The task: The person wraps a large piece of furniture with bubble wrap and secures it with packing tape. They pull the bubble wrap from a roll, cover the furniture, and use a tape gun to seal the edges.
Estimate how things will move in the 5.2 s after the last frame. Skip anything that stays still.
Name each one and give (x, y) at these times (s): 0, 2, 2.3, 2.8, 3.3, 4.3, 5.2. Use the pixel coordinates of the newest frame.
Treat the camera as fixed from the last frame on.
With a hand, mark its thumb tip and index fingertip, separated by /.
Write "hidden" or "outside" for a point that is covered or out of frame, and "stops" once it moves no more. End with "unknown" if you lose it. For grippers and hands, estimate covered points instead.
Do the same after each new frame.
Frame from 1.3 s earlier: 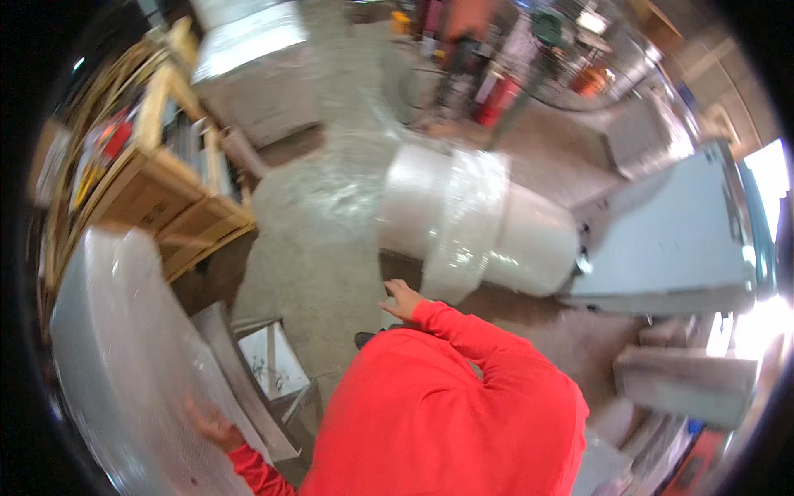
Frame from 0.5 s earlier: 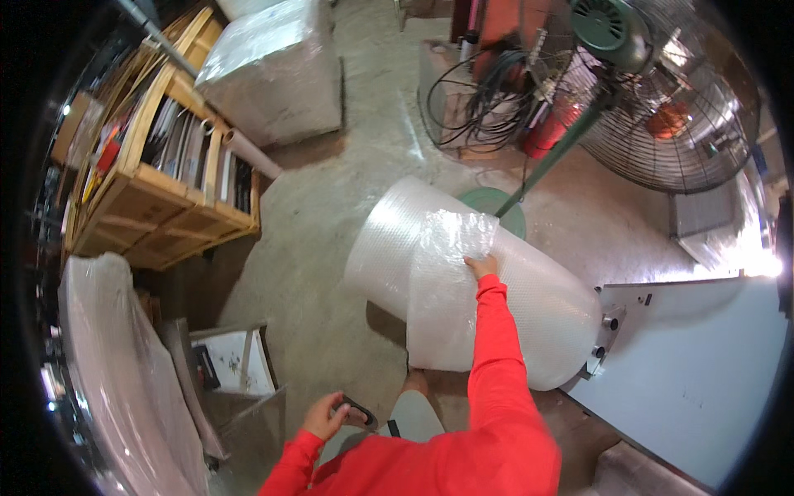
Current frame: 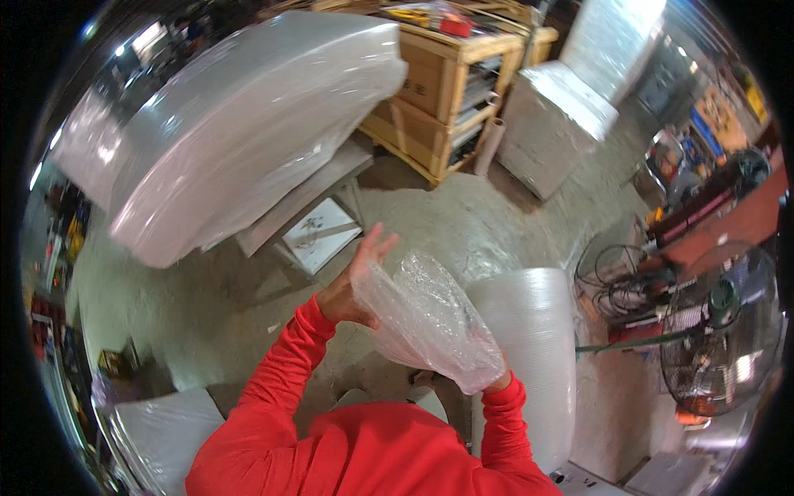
bubble wrap sheet: (428, 320) (277, 386) (279, 349) (324, 251) (330, 159) (365, 183) (267, 417)
red tape dispenser with clear tape: (455, 26) (455, 26) (455, 26) (455, 26) (455, 26) (445, 14) (178, 64)
left hand: (376, 326)/(384, 229) (233, 423)/(206, 392) (225, 366)/(193, 345) (266, 219)/(276, 217) (308, 121)/(288, 121) (338, 142)/(327, 176) (230, 495)/(212, 487)
right hand: (455, 369)/(454, 347) (252, 420)/(229, 385) (264, 362)/(261, 330) (352, 215)/(354, 186) (352, 103)/(360, 89) (444, 23)/(443, 17) (202, 69)/(183, 47)

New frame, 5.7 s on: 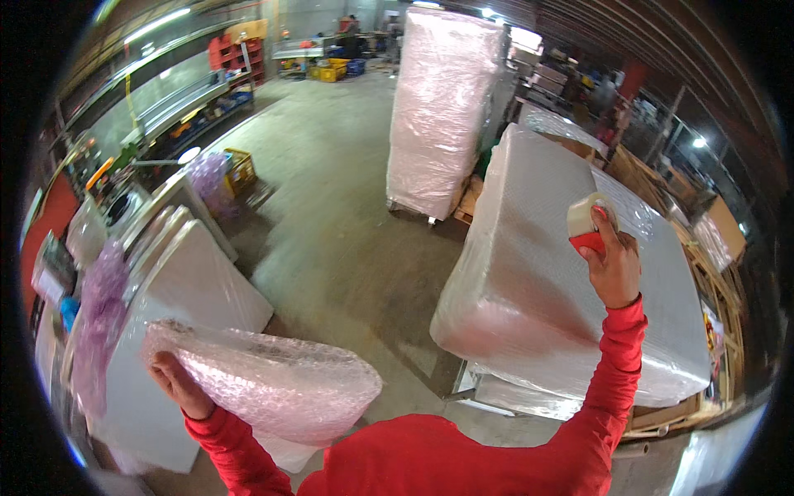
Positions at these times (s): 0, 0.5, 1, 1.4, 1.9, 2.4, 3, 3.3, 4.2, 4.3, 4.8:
bubble wrap sheet: (270, 384) (332, 189) (408, 131) (433, 136) (432, 141) (445, 135) (446, 155) (468, 186) (466, 220) (474, 203) (559, 136)
red tape dispenser with clear tape: (589, 226) (569, 213) (553, 221) stops
left hand: (154, 359)/(157, 329) (293, 134)/(299, 128) (382, 93)/(393, 97) (414, 97)/(425, 100) (428, 106)/(461, 84) (463, 87)/(475, 74) (491, 86)/(500, 83) (507, 126)/(516, 129) (529, 124)/(532, 130) (547, 107)/(552, 116) (593, 79)/(600, 89)
right hand: (588, 250)/(597, 208) (558, 231)/(571, 198) (461, 214)/(517, 174) (411, 169)/(428, 164) (420, 154)/(437, 153) (391, 209)/(420, 226) (384, 260)/(403, 270) (396, 287)/(414, 298) (372, 389)/(370, 394) (374, 391)/(364, 396) (307, 178)/(352, 264)

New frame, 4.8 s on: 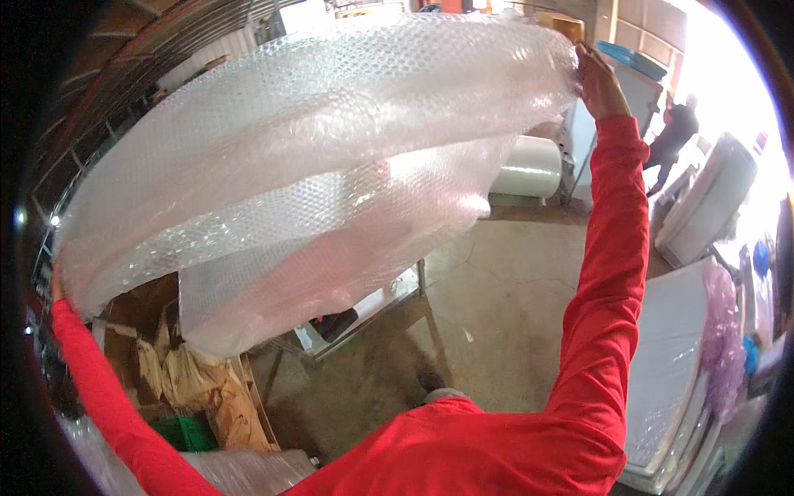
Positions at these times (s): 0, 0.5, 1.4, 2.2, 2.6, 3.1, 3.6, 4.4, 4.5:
bubble wrap sheet: (310, 130) (287, 183) (209, 187) (194, 272) (213, 270) (230, 275) (230, 296) (395, 277) (399, 303)
left hand: (69, 233)/(77, 234) (91, 292)/(99, 292) (76, 394)/(84, 392) outside/(189, 494) outside outside outside (158, 453)/(160, 454) (171, 429)/(175, 425)
right hand: (577, 56)/(567, 46) (443, 75)/(435, 8) outside (222, 84)/(209, 80) (292, 120)/(276, 113) (271, 147)/(277, 139) (271, 165)/(278, 164) (568, 116)/(548, 104) (566, 157)/(548, 148)

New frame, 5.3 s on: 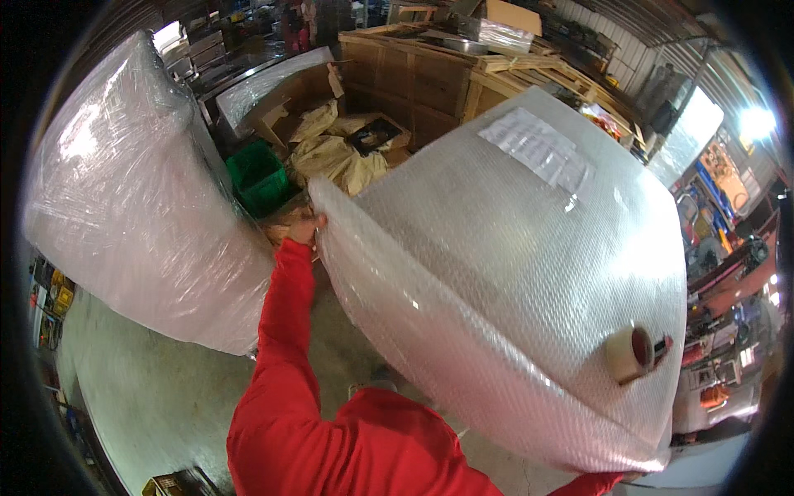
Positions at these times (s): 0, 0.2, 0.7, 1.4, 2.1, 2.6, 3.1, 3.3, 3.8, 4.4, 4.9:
bubble wrap sheet: (440, 360) (415, 349) (385, 341) (536, 451) (537, 450) (428, 333) (382, 272) (372, 259) (351, 228) stops
red tape dispenser with clear tape: (635, 353) (635, 353) (635, 353) (635, 353) (635, 353) (641, 341) (594, 220) (509, 98) (272, 141) (248, 155) (278, 151)
left hand: (322, 213)/(315, 205) (318, 225)/(320, 218) (332, 236)/(331, 230) (366, 167)/(364, 164) (339, 167)/(339, 164) (314, 221)/(313, 206) (348, 226)/(359, 217) (355, 227)/(360, 213) (336, 221)/(350, 211) (254, 204)/(282, 191) (297, 271)/(309, 266)
right hand: (661, 403)/(655, 401) (659, 385)/(654, 385) (654, 373)/(651, 374) (631, 455)/(628, 453) (635, 459)/(634, 455) (631, 321)/(634, 326) (632, 213)/(626, 224) (562, 97)/(551, 91) (324, 128)/(287, 120) (304, 147)/(265, 156) (336, 144)/(309, 167)

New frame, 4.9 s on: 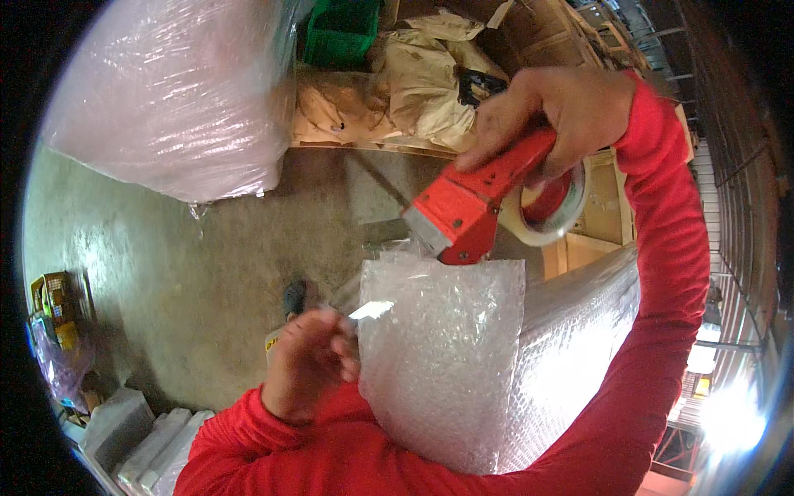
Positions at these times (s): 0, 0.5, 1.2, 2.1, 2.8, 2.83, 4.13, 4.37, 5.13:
bubble wrap sheet: (443, 362) (454, 369) (475, 342) (455, 372) (446, 402) (444, 403) (437, 386) (455, 384) (444, 394)
red tape dispenser with clear tape: (502, 198) (539, 259) (526, 284) (570, 275) (563, 258) (563, 264) (572, 243) (576, 256) (575, 243)
left hand: (316, 311)/(339, 320) (403, 322)/(382, 310) (467, 368)/(471, 321) (517, 327)/(517, 323) (539, 364)/(532, 340) (544, 361)/(531, 339) (546, 366)/(530, 319) (551, 381)/(530, 332) (555, 370)/(527, 321)
right hand: (537, 204)/(463, 175) (563, 258)/(509, 246) (557, 262)/(506, 252) (577, 248)/(556, 252) (569, 230)/(556, 232) (568, 236)/(556, 236) (584, 216)/(542, 231) (585, 248)/(557, 248) (595, 225)/(543, 232)

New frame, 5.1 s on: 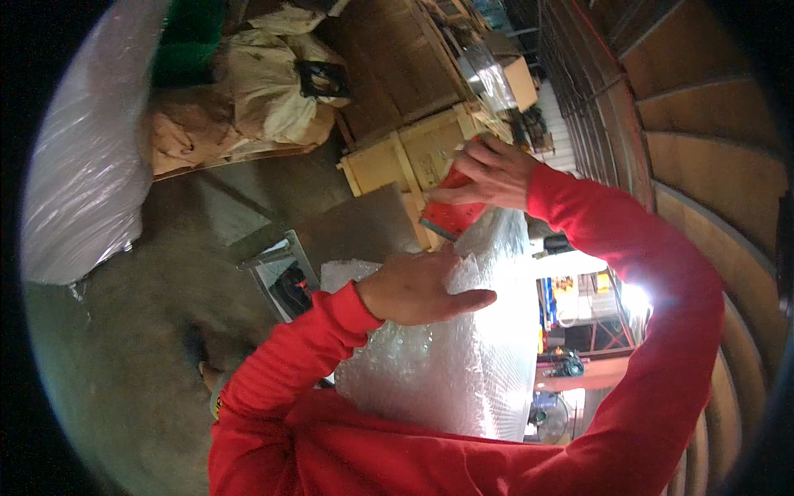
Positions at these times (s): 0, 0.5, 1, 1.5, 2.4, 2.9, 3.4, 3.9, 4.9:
bubble wrap sheet: (409, 360) (400, 334) (405, 343) (375, 347) (460, 441) (426, 473) (403, 485) (441, 487) (427, 449)
red tape dispenser with clear tape: (459, 198) (469, 200) (470, 145) (496, 184) (552, 409) (524, 421) stops
left hand: (488, 300)/(440, 274) (440, 244)/(440, 241) (448, 236)/(445, 240) (433, 251)/(436, 253) (444, 450)/(460, 447) (432, 409)/(440, 412) (439, 399)/(450, 399) (439, 400)/(453, 387) (439, 491)/(454, 490)
right hand: (471, 179)/(428, 197) (475, 175)/(447, 192) (466, 183)/(450, 185) (523, 172)/(497, 149) (544, 410)/(562, 411) (529, 444)/(552, 438) outside outside (466, 464)/(462, 457)

